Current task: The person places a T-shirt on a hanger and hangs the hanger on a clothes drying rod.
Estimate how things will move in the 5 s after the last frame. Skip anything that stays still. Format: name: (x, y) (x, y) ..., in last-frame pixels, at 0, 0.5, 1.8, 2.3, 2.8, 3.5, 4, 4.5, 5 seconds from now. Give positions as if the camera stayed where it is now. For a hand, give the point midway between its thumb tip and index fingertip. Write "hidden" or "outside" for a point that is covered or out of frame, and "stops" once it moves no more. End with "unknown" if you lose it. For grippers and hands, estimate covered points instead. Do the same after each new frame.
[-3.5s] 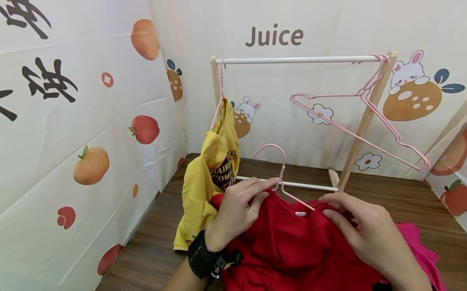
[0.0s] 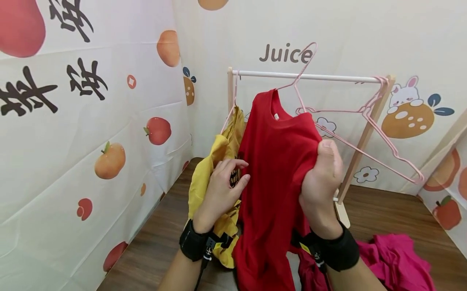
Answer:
red T-shirt: (274, 186) (253, 194) (257, 210) stops
pink wire hanger: (293, 97) (267, 94) (245, 117) stops
pink wire hanger: (363, 132) (363, 132) (363, 132) (362, 131) (361, 131) (354, 132) (368, 126) (363, 133) (367, 134)
left hand: (249, 171) (248, 170) (248, 176) (246, 175) (246, 175) (251, 176) (274, 193) (314, 220) (336, 252)
right hand: (323, 148) (270, 138) unknown

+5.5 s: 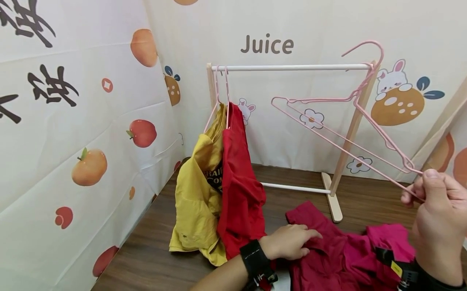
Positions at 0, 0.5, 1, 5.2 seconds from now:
maroon T-shirt: (323, 252) (321, 251) (300, 245) (270, 235)
pink wire hanger: (352, 124) (344, 126) (349, 125) (315, 162)
left hand: (317, 249) (314, 248) (288, 197) (257, 172)
right hand: (426, 180) (419, 179) (427, 180) (327, 236)

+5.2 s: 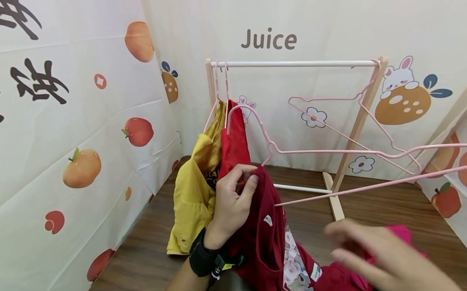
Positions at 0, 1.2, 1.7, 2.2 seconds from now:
maroon T-shirt: (274, 242) (328, 240) (349, 246) (342, 246)
pink wire hanger: (328, 168) (325, 188) (292, 184) (299, 191)
left hand: (260, 175) (253, 178) (260, 184) (269, 188)
right hand: (334, 243) (400, 240) unknown

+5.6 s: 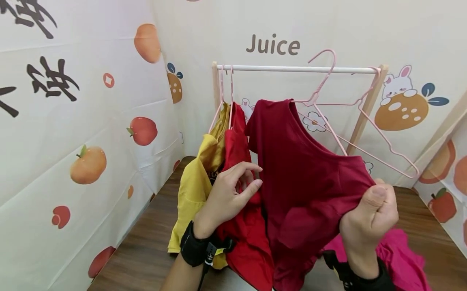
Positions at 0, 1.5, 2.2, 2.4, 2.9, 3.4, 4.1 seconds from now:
maroon T-shirt: hidden (260, 173) (272, 181) stops
thin pink wire hanger: (359, 128) (359, 128) (359, 128) (359, 128) (359, 128) (354, 126) (344, 125)
left hand: (262, 178) (262, 182) (260, 182) (262, 182) (272, 189) (279, 194) (281, 196)

